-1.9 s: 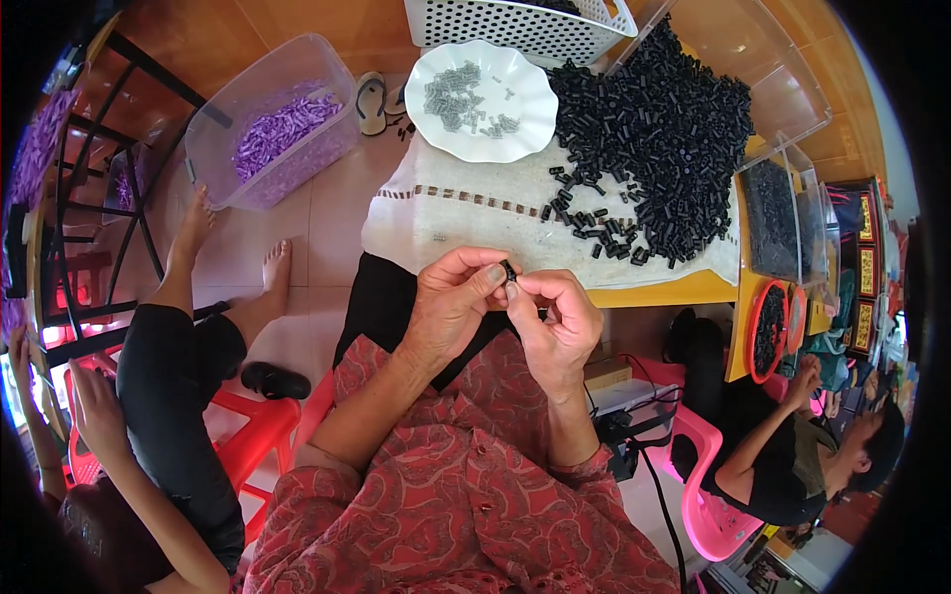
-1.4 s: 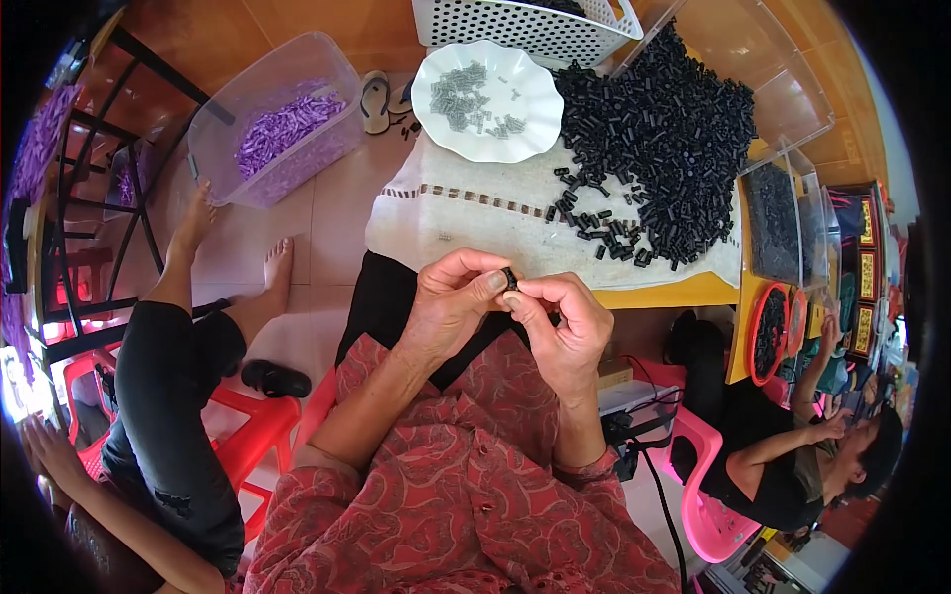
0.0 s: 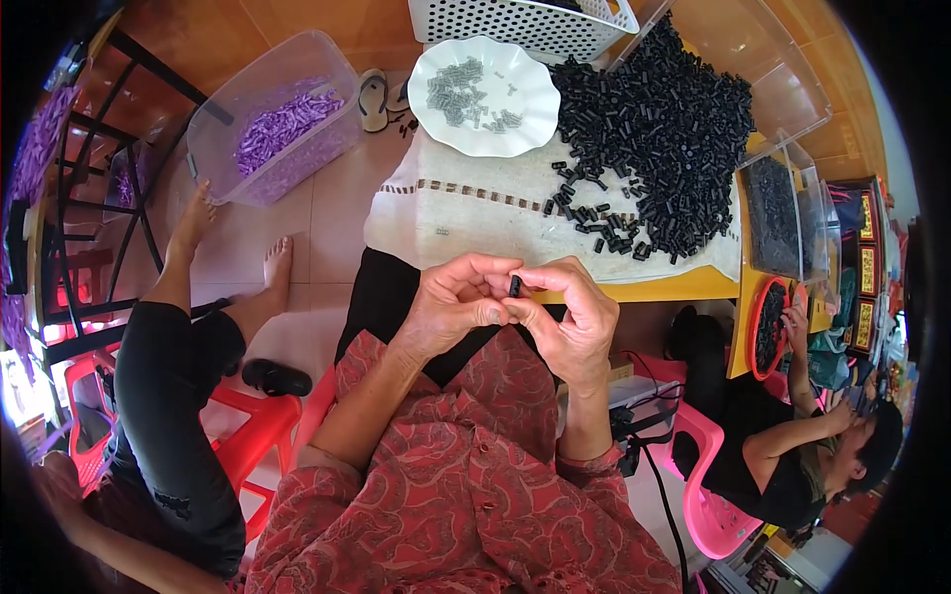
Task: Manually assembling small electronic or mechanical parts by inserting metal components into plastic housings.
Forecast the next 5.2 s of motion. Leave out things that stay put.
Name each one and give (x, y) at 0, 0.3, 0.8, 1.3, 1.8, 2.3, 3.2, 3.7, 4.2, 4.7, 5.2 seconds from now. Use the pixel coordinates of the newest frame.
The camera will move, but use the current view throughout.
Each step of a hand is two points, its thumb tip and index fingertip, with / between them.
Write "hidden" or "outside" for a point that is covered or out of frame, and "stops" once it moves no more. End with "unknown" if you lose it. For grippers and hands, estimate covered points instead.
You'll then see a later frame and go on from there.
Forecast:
small black plastic clip: (514, 285) (513, 286) (514, 272) (509, 175) hidden hidden hidden hidden hidden hidden hidden
small black plastic housing: hidden hidden hidden hidden hidden hidden (594, 240) (520, 257) (487, 245) (473, 237) (470, 234)
left hand: (500, 313)/(514, 263) (495, 310)/(507, 267) (506, 285)/(515, 242) (497, 167)/(503, 150) outside (481, 198)/(485, 187) (508, 270)/(510, 254) (513, 270)/(521, 245) (483, 249)/(492, 232) (459, 238)/(474, 219) (456, 236)/(471, 217)
right hand: (507, 302)/(528, 277) (504, 299)/(528, 280) (518, 288)/(527, 259) (529, 281)/(543, 243) (515, 288)/(520, 269) (589, 259)/(592, 251) (595, 250)/(602, 244) (533, 269)/(534, 260) (521, 243)/(520, 226) (520, 184)/(497, 123) (519, 172)/(512, 147)

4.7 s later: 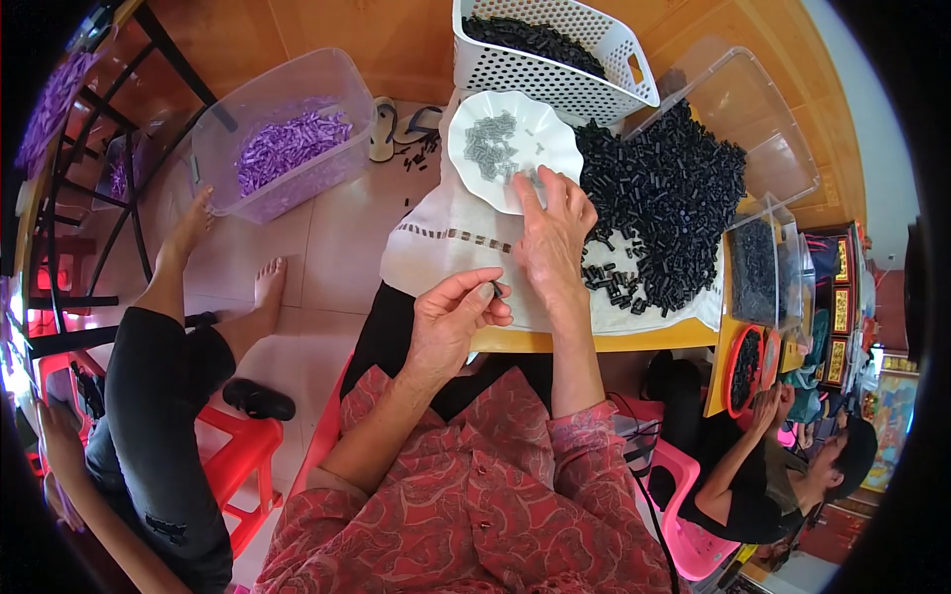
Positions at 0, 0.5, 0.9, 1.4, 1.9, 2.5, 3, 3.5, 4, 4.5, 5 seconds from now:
small black plastic housing: (495, 288) (493, 285) (486, 284) (494, 291) (500, 299) (506, 304) (501, 306) (508, 309) (514, 309) stops
tiny metal spring: hidden hidden (535, 246) (528, 285) (508, 308) hidden hidden hidden hidden hidden hidden
small black plastic piece: hidden hidden hidden hidden hidden hidden hidden (627, 249) (616, 257) (557, 306) (532, 316)
left hand: (482, 288)/(497, 271) (479, 286)/(494, 268) (473, 283)/(488, 266) (477, 292)/(492, 270) (482, 299)/(492, 281) (490, 305)/(500, 288) (485, 306)/(495, 291) (495, 308)/(507, 292) (501, 308)/(514, 292) stops
right hand: (535, 238)/(523, 180) (536, 228)/(534, 204) (541, 250)/(542, 241) (531, 290)/(536, 283) (518, 316)/(521, 308) (511, 316)/(522, 314) (513, 315)/(524, 319) (632, 259)/(634, 251) (613, 264)/(619, 256) (563, 314)/(561, 300) (540, 327)/(540, 314)

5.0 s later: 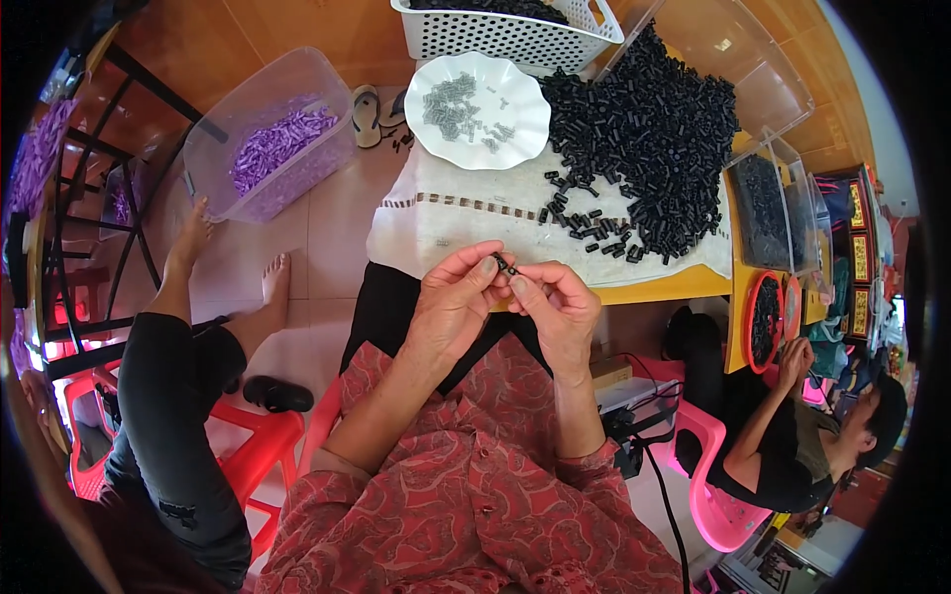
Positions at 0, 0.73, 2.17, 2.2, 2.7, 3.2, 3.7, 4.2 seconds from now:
right hand: (521, 283)/(520, 269) (509, 284)/(513, 273) (503, 283)/(511, 277) (502, 283)/(511, 277) (506, 286)/(513, 280) (502, 279)/(507, 274) stops

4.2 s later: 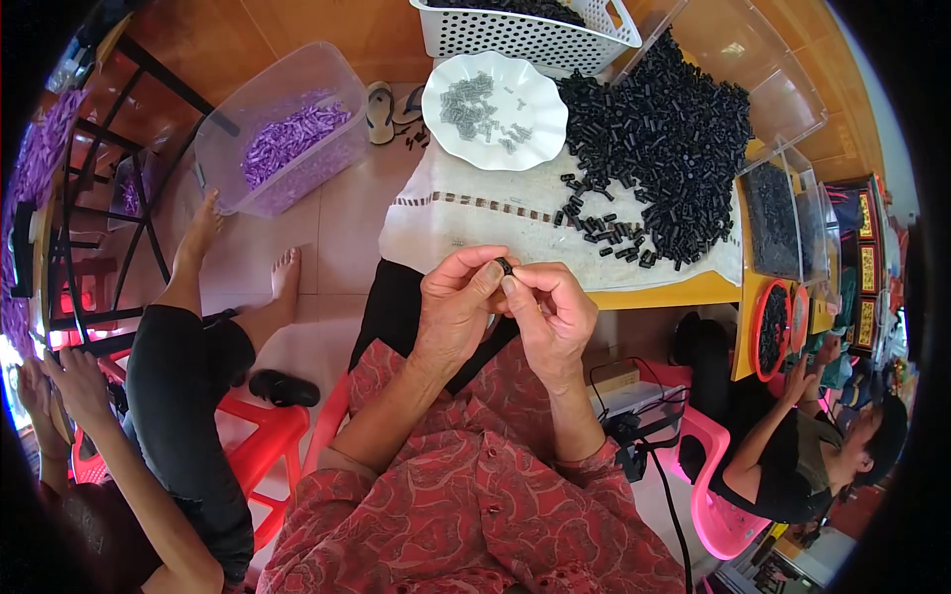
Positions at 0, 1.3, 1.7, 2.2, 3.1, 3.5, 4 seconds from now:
small black plastic housing: (504, 266) (509, 274) (511, 276) stops
left hand: (491, 268)/(501, 249) (491, 272)/(503, 252) (493, 277)/(506, 256) (495, 275)/(506, 243) (511, 316)/(513, 254) (507, 314)/(511, 258) (506, 288)/(514, 247)
right hand: (512, 282)/(519, 278) (510, 293)/(525, 282) (512, 288)/(527, 288) (502, 293)/(528, 254) (506, 301)/(526, 267) (505, 299)/(524, 271) (509, 294)/(525, 263)

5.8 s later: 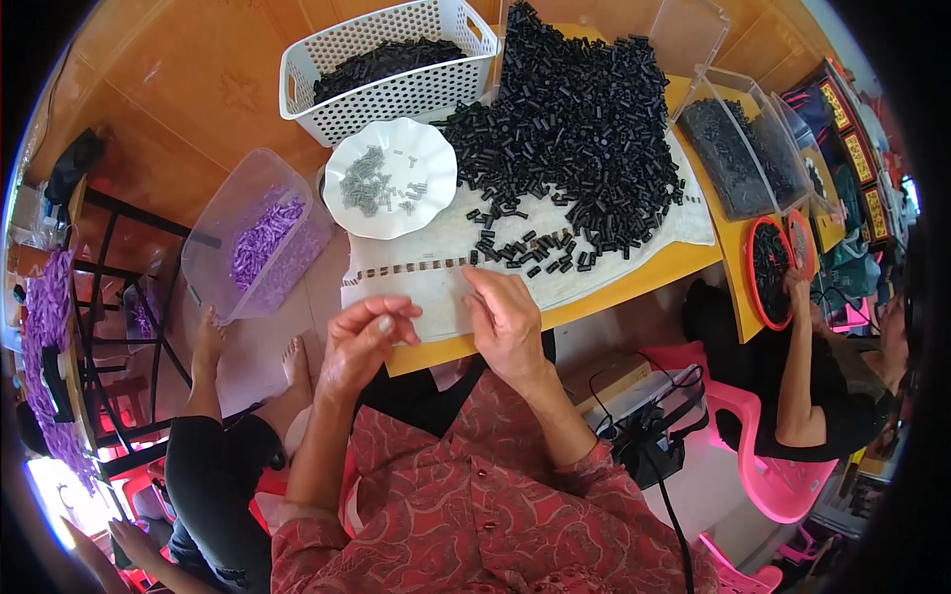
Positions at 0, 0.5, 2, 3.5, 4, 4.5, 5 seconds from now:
pinch of tiny metal springs: (412, 195) (412, 195) (412, 195) (411, 207) (436, 219) (427, 245) (421, 249)
left hand: (386, 321)/(401, 300) (387, 385)/(424, 359) (450, 427)/(459, 389) (457, 424)/(469, 387) stops
right hand: (474, 297)/(470, 273) (504, 253)/(509, 228) (577, 254)/(565, 233) (410, 213)/(415, 209) (447, 215)/(449, 214) (463, 268)/(443, 259) (466, 281)/(433, 265)

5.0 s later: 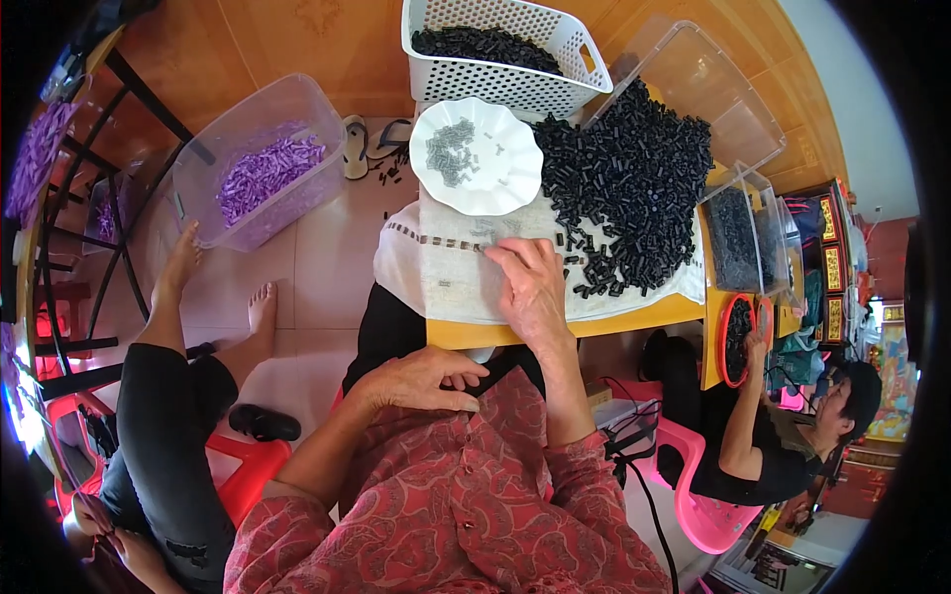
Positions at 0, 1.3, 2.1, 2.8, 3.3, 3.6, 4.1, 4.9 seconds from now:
small black plastic housing: hidden hidden hidden (558, 239) (553, 237) (529, 277) (494, 314) (471, 319)
left hand: (474, 408)/(483, 375) (474, 408)/(482, 376) (473, 410)/(482, 376) (467, 417)/(488, 390) (472, 408)/(493, 386) (480, 357)/(493, 339) (478, 323)/(486, 301) (453, 314)/(472, 307)
right hand: (516, 275)/(494, 251) (517, 274)/(498, 240) (532, 277)/(516, 250) (573, 271)/(576, 261) (558, 249)/(562, 240) (533, 286)/(535, 277) (503, 322)/(499, 310) (485, 331)/(482, 318)

